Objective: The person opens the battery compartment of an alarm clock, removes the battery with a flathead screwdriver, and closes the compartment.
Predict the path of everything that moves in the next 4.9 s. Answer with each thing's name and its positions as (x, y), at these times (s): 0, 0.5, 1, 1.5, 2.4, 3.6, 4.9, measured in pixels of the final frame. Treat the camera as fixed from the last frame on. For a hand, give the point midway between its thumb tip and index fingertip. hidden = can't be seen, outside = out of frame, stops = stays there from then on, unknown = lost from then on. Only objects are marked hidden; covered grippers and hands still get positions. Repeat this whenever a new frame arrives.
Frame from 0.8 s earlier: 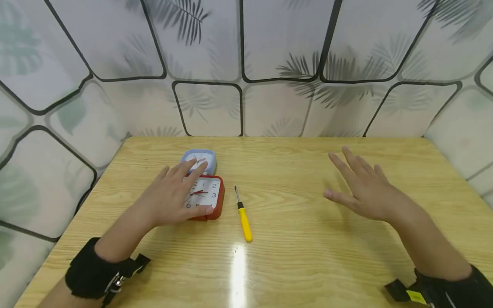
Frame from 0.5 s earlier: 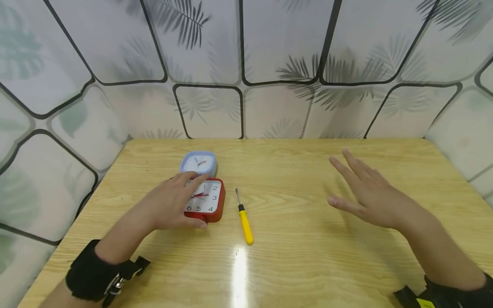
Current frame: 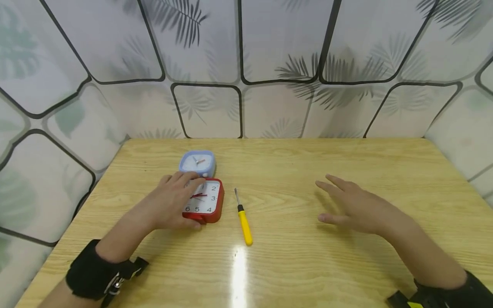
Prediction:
red alarm clock with black back: (196, 200) (196, 200) (196, 200) (194, 203) (203, 202) (211, 205) (214, 212)
yellow-handled screwdriver: (243, 219) (243, 219) (243, 219) (246, 216) (258, 217) (318, 192) hidden
left hand: (203, 202) (205, 204) (206, 202) (205, 203) (206, 199) (213, 196) (220, 207)
right hand: (316, 199) (286, 219) (250, 228) (251, 229) (258, 232) (311, 202) (308, 185)

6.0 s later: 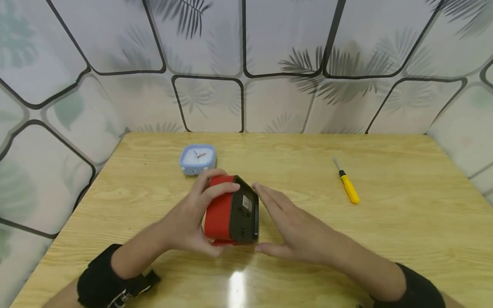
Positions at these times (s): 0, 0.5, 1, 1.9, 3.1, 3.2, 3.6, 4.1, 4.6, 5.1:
red alarm clock with black back: (231, 210) (239, 218) (250, 208) (257, 216) (262, 226) (261, 226) (264, 229) stops
black battery cover: hidden (249, 234) (254, 221) (261, 225) (264, 234) (263, 235) (263, 237) (264, 237) (264, 234) (266, 233)
left hand: (237, 216) (232, 222) (229, 207) (237, 208) (240, 227) (240, 226) (244, 231) stops
right hand: (255, 217) (257, 220) (266, 211) (270, 211) (265, 232) (265, 233) (266, 241) (268, 241) (268, 239) (270, 235)

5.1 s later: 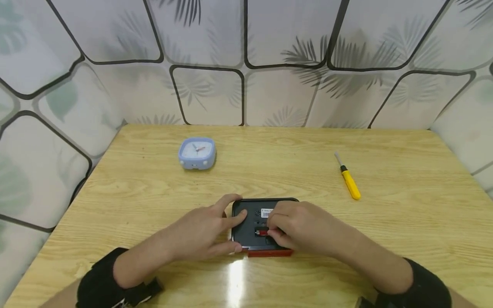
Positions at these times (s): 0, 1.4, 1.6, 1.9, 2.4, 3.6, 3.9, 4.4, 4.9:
yellow-handled screwdriver: (348, 178) (348, 178) (348, 178) (348, 179) (344, 180) (291, 203) (282, 212) (276, 213) (277, 211)
black battery cover: (267, 229) (305, 201) (309, 204) stops
right hand: (271, 232) (310, 200) (329, 182) (343, 178) (342, 179) (296, 196) (288, 205) (281, 206) (290, 203)

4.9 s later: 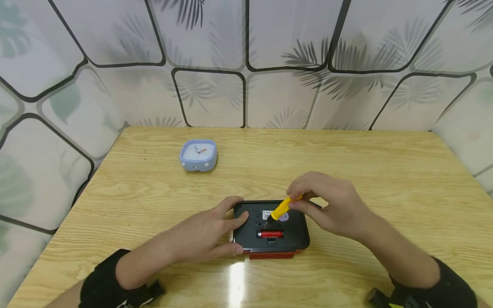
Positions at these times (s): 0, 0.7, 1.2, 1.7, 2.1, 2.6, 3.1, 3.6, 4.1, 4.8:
yellow-handled screwdriver: (279, 212) (277, 215) (281, 218) (278, 222) (281, 221) (280, 218) (274, 218) (262, 217) (253, 217) (235, 217)
left hand: (248, 232) (247, 232) (247, 232) (247, 232) (247, 232) (247, 232) (248, 232) (265, 210) (259, 209) (232, 218)
right hand: (291, 204) (287, 212) (292, 217) (287, 222) (292, 221) (288, 217) (279, 214) (269, 215) (276, 206) (281, 227)

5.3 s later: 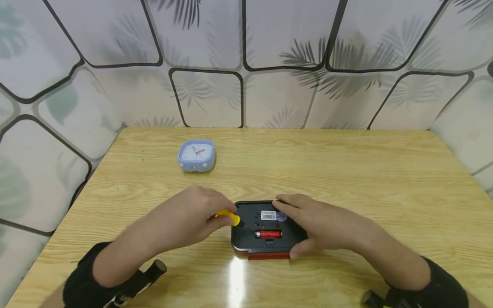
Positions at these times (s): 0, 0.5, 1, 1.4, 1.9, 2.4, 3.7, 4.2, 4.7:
yellow-handled screwdriver: (231, 218) (220, 223) (219, 224) (220, 224) (225, 223) (223, 226) (223, 222) (221, 224) (222, 219)
left hand: (234, 219) (218, 230) (219, 233) (222, 231) (232, 228) (226, 236) (230, 233) (229, 234) (230, 228)

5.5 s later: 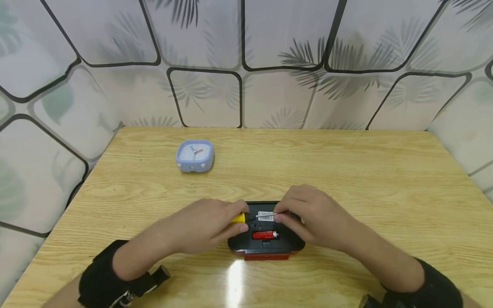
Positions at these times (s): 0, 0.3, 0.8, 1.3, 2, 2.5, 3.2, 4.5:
yellow-handled screwdriver: (240, 218) (243, 220) (256, 220) (299, 167) (321, 175) (338, 189) (349, 208) (348, 206)
left hand: (248, 224) (251, 226) (257, 225) (242, 201) (263, 242) (267, 249) (268, 253) (264, 251)
right hand: (274, 217) (273, 222) (278, 220) (319, 177) (324, 169) (331, 176) (328, 195) (272, 240)

